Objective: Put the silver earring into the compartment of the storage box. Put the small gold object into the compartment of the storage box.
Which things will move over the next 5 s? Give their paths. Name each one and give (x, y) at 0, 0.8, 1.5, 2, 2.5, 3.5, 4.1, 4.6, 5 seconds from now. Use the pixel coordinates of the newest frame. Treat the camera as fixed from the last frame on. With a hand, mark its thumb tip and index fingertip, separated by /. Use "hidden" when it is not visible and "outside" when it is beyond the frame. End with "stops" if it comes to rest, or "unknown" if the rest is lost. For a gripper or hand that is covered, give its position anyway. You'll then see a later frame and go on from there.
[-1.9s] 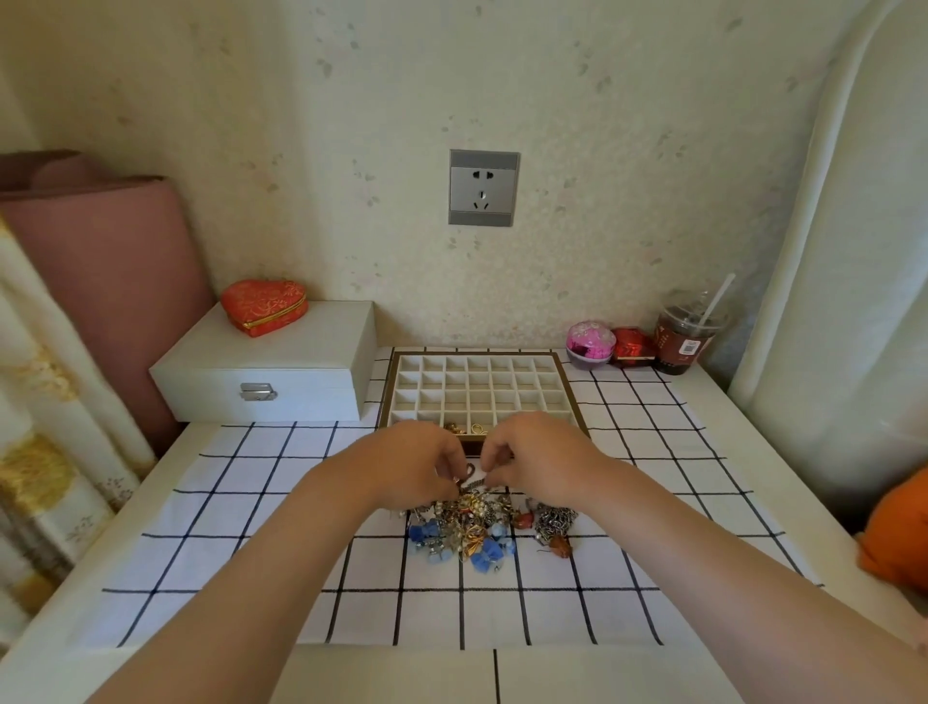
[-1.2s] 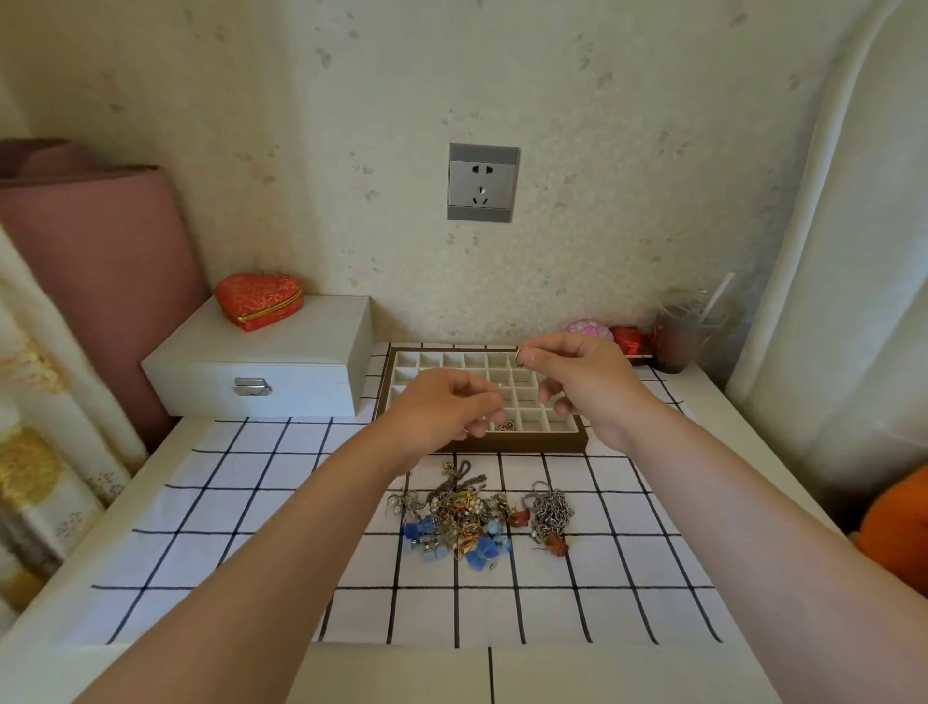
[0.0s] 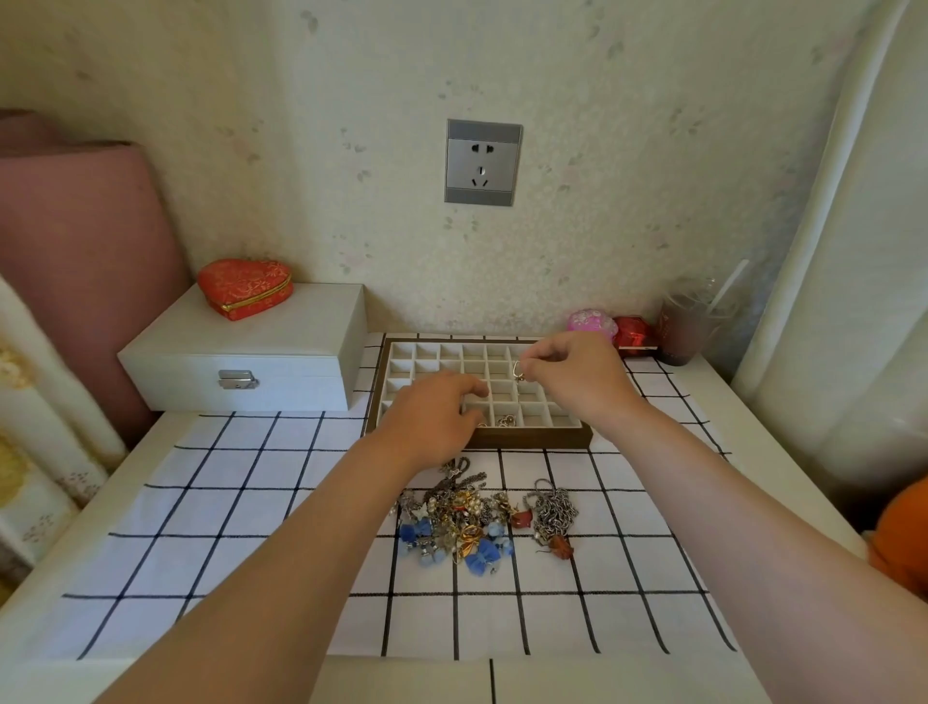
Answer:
silver earring: (516, 372) (510, 419) (510, 422) (510, 422) (510, 422) (510, 422) (510, 422) (510, 422) hidden
thin metal ring: (542, 485) (542, 485) (551, 485) (556, 485) (534, 394) (521, 414) hidden hidden hidden
sparkly silver ring: hidden hidden hidden (518, 497) (518, 497) (518, 497) (518, 497) (520, 476) (533, 405)
left hand: (483, 409)/(489, 389) (510, 433)/(514, 402) (531, 481)/(542, 476) (528, 481)/(523, 474) (534, 398)/(530, 395) (521, 442)/(527, 399) (515, 484)/(515, 469) (525, 482)/(521, 476) (531, 404)/(530, 399)
right hand: (522, 361)/(516, 361) (532, 405)/(507, 413) (542, 477)/(529, 478) (549, 471)/(548, 475) (536, 394)/(534, 394) (542, 411)/(518, 413) (516, 495)/(507, 484) (523, 482)/(520, 477) (534, 407)/(537, 402)

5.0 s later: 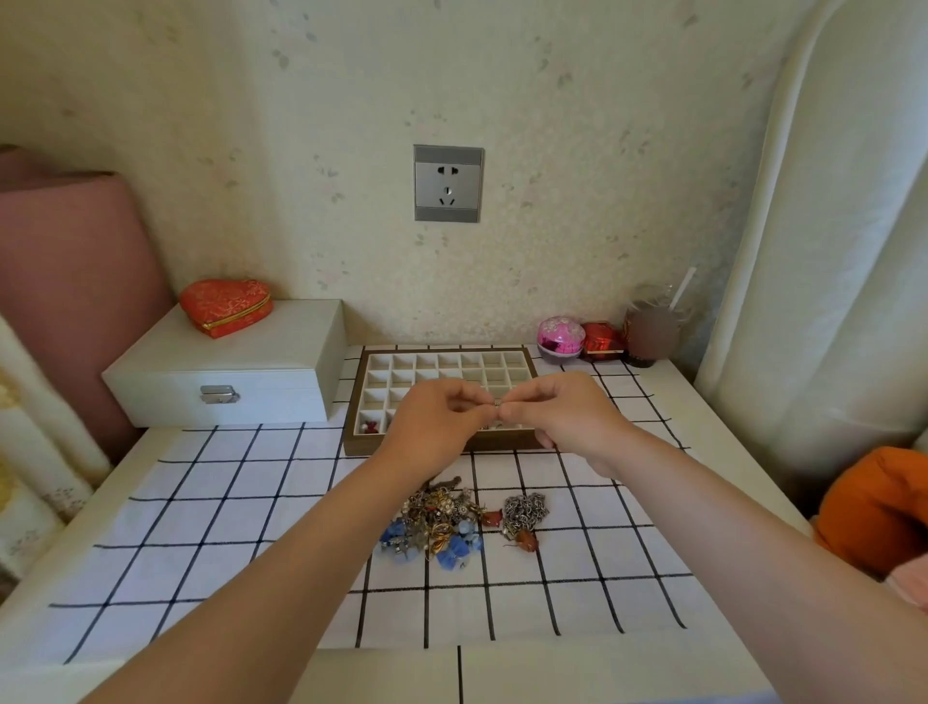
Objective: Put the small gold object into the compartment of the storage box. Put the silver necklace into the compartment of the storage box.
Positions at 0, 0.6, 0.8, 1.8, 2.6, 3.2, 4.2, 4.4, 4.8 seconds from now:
sparkly silver ring: (497, 408) (527, 412) (526, 415) hidden hidden hidden hidden hidden hidden
silver chain necklace: (523, 511) (523, 511) (523, 511) (518, 514) (527, 502) (514, 494) (513, 447) (511, 440) (535, 451)
left hand: (496, 407)/(495, 403) (519, 444)/(526, 403) (520, 443)/(526, 401) (515, 476)/(518, 464) (529, 422)/(529, 435) (508, 433)/(508, 423) (518, 376)/(524, 398) (515, 364)/(523, 393) (479, 396)/(479, 410)
right hand: (500, 410)/(503, 405) (527, 410)/(525, 412) (536, 406)/(523, 413) (524, 508)/(509, 492) (541, 401)/(531, 408) (539, 389)/(539, 427) (536, 388)/(523, 399) (517, 406)/(511, 387) (551, 367)/(539, 354)

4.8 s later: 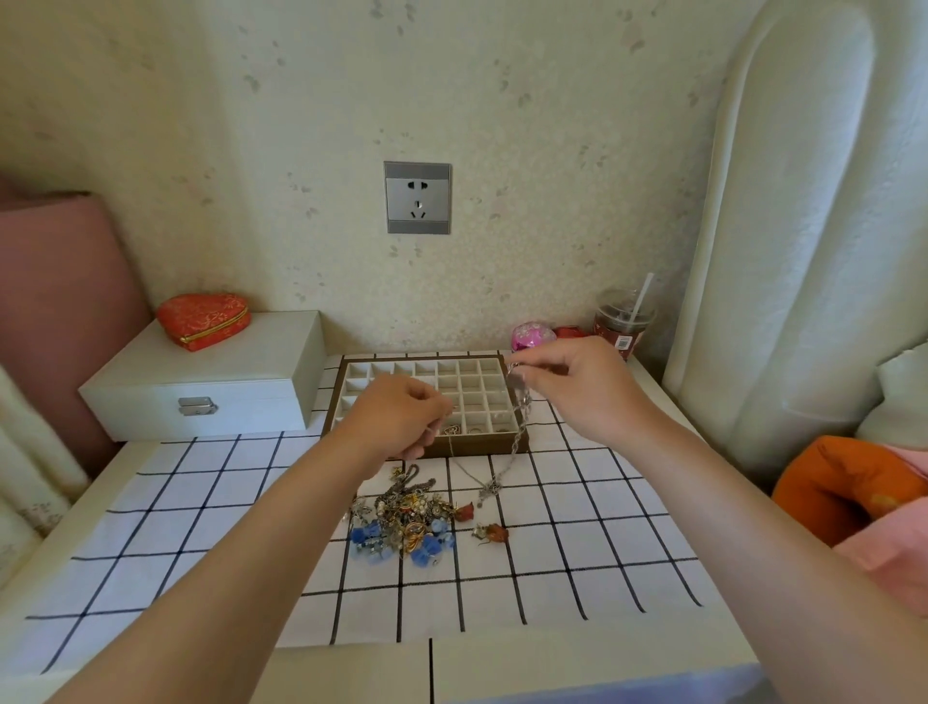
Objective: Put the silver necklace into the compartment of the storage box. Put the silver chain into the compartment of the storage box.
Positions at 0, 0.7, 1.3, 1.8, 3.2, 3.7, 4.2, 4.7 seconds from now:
silver chain necklace: (502, 450) (505, 358) (503, 377) (499, 284) (512, 308) (498, 365) (497, 395) (492, 403)
left hand: (448, 400)/(449, 413) (501, 386)/(507, 400) (521, 312)/(526, 305) (486, 225)/(494, 222) (518, 242)/(522, 240) (505, 334)/(510, 332) (504, 376)/(510, 369) (487, 394)/(481, 392)
right hand: (515, 370)/(504, 358) (540, 275)/(537, 265) (523, 396)/(492, 369) (502, 337)/(498, 337) (497, 363)/(495, 366) (523, 377)/(507, 366) (512, 383)/(496, 389) (510, 398)/(492, 404)

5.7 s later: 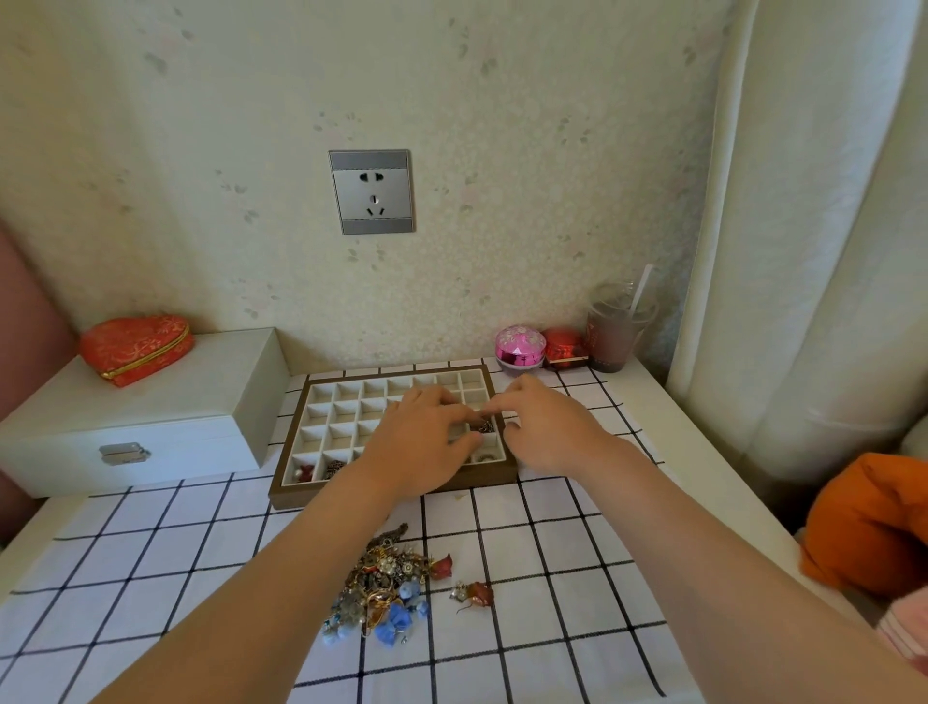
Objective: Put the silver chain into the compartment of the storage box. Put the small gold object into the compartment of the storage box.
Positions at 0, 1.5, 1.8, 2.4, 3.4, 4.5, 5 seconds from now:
brown compartment storage tray: (397, 431) (397, 431) (397, 431) (397, 431) (386, 448) (379, 473) (379, 473)
silver chain necklace: (481, 424) (405, 510) stops
orange rose earring: (476, 594) (463, 587) (435, 480) (450, 404) (435, 472) stops
red rose earring: (439, 568) (439, 568) (439, 568) (439, 568) (439, 568) (440, 498) (464, 428)
left hand: (480, 427)/(481, 409) (450, 566)/(461, 529) (453, 493)/(459, 471) (426, 456)/(422, 415) (413, 504)/(417, 443) (438, 518)/(432, 503) (408, 433)/(433, 436)
right hand: (506, 425)/(476, 410) (463, 590)/(449, 576) (447, 479)/(433, 461) (451, 399)/(453, 384) (449, 433)/(434, 423) (440, 517)/(432, 501) (464, 431)/(455, 416)

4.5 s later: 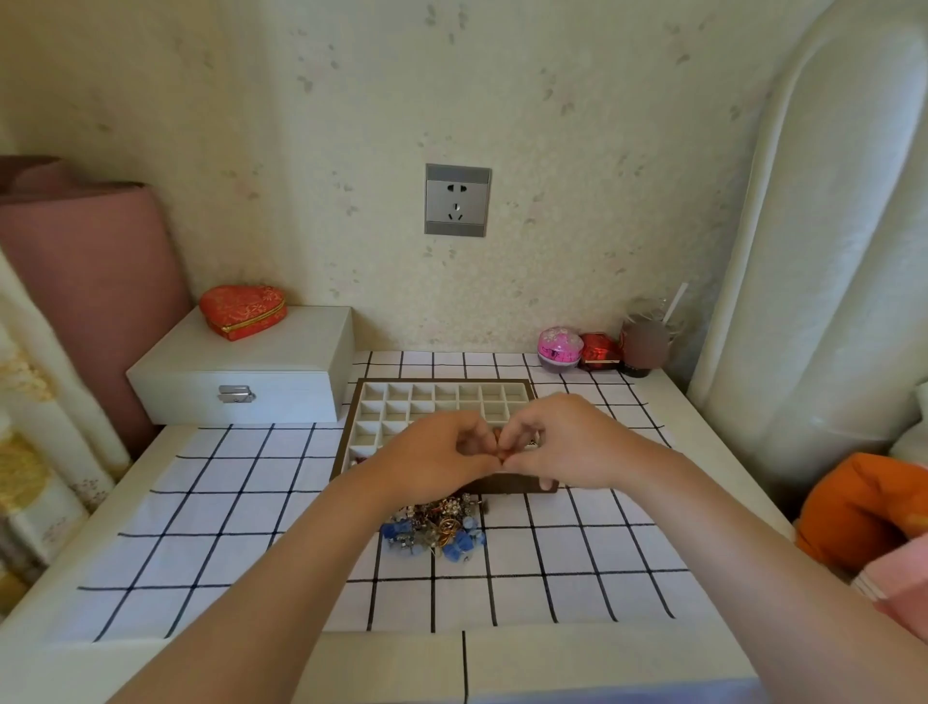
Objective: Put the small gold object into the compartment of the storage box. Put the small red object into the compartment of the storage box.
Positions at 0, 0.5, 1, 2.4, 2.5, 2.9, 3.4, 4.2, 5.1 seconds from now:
red rose earring: (500, 453) (521, 401) (510, 412) (501, 433) stops
blue flower earring: (460, 543) (460, 543) (460, 543) (460, 543) (460, 543) (460, 543) (460, 543) (462, 540) (469, 445)
left hand: (501, 465)/(497, 454) (475, 400)/(494, 406) (486, 430)/(504, 418) (483, 432)/(495, 410) (484, 436)/(497, 416) (490, 439)/(496, 419) (497, 440)/(499, 415) (456, 527)/(465, 511) (454, 431)/(471, 432)
right hand: (503, 465)/(497, 452) (524, 402)/(516, 389) (511, 410)/(512, 402) (499, 419)/(492, 418) (511, 413)/(498, 415) (519, 419)/(497, 427) (516, 420)/(494, 424) (477, 516)/(459, 506) (480, 438)/(477, 425)

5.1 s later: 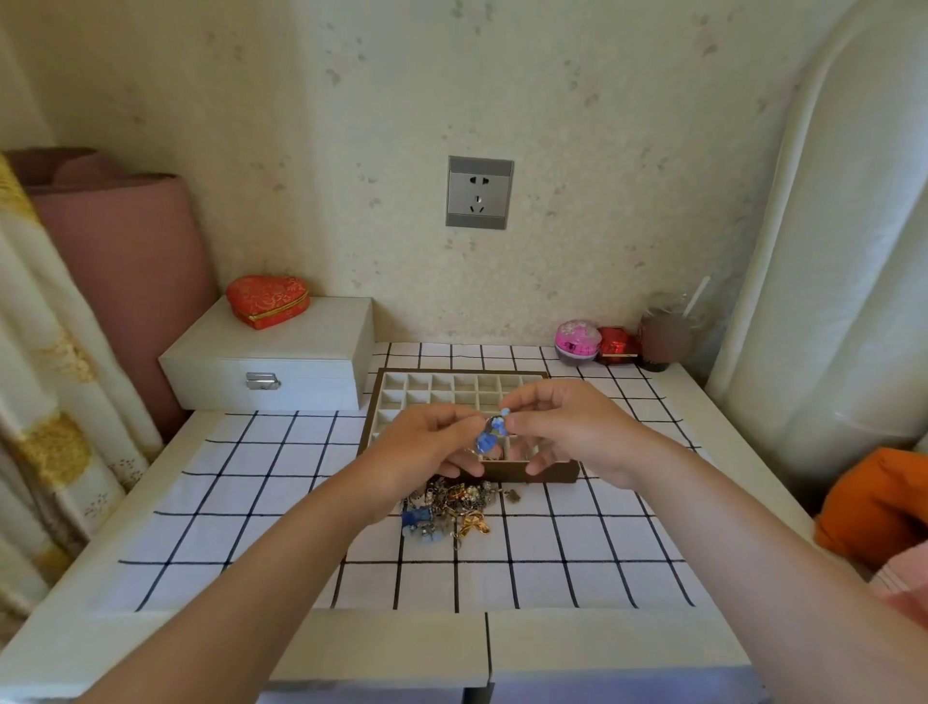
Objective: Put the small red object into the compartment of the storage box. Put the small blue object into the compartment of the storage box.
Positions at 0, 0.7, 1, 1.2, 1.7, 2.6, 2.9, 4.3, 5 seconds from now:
blue flower earring: (492, 433) (491, 383) (491, 401) (493, 410) (492, 393) (494, 420) (492, 427) (482, 427) hidden
blue flower earring: (418, 520) (418, 520) (418, 520) (418, 520) (418, 520) (418, 520) (418, 520) (413, 519) (447, 410)
left hand: (478, 418)/(494, 420) (492, 381)/(498, 371) (487, 391)/(487, 385) (487, 403)/(488, 392) (487, 388)/(485, 382) (491, 421)/(503, 417) (471, 405)/(490, 406) (411, 531)/(414, 517) (443, 385)/(445, 374)
right hand: (503, 425)/(499, 413) (498, 389)/(493, 387) (493, 400)/(494, 400) (491, 410)/(494, 411) (493, 395)/(491, 386) (516, 415)/(493, 420) (520, 421)/(486, 428) (413, 518)/(409, 519) (442, 415)/(442, 408)

